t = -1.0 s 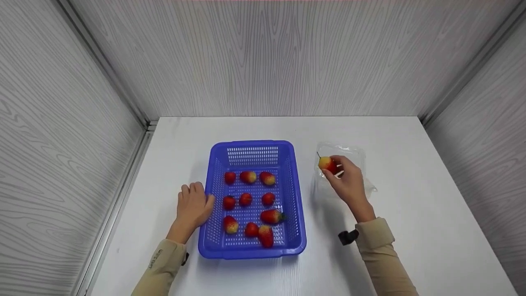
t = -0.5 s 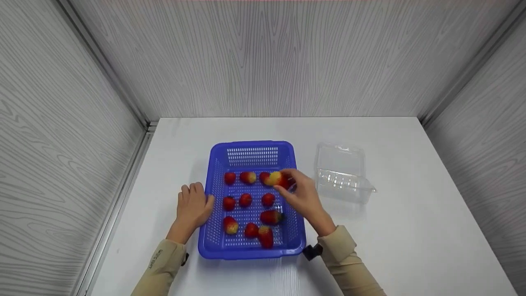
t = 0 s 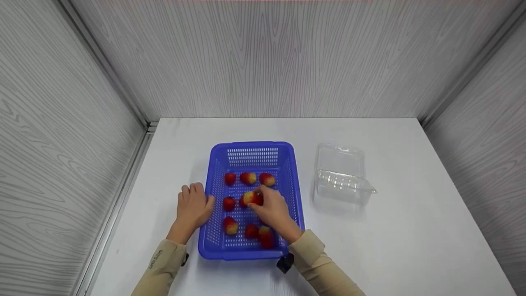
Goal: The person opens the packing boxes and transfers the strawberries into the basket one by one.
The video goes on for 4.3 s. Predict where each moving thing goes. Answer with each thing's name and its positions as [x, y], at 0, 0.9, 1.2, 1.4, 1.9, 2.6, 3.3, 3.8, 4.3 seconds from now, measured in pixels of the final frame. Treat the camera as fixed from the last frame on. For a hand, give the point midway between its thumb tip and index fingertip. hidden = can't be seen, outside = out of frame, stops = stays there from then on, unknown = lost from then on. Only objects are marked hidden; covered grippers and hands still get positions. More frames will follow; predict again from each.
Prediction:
red and yellow strawberry: [252, 198] [244, 219] stops
clear plastic clamshell box: [342, 175] [342, 175] [342, 175] [342, 175] [342, 175] [342, 175] [341, 176] [328, 170] [319, 170]
left hand: [204, 192] [203, 189] [202, 188] [202, 189] [202, 188] [207, 191] [240, 237] stops
right hand: [247, 194] [242, 211] [242, 211] [243, 212] [242, 205] [319, 161] [319, 197] [315, 192] [306, 191]

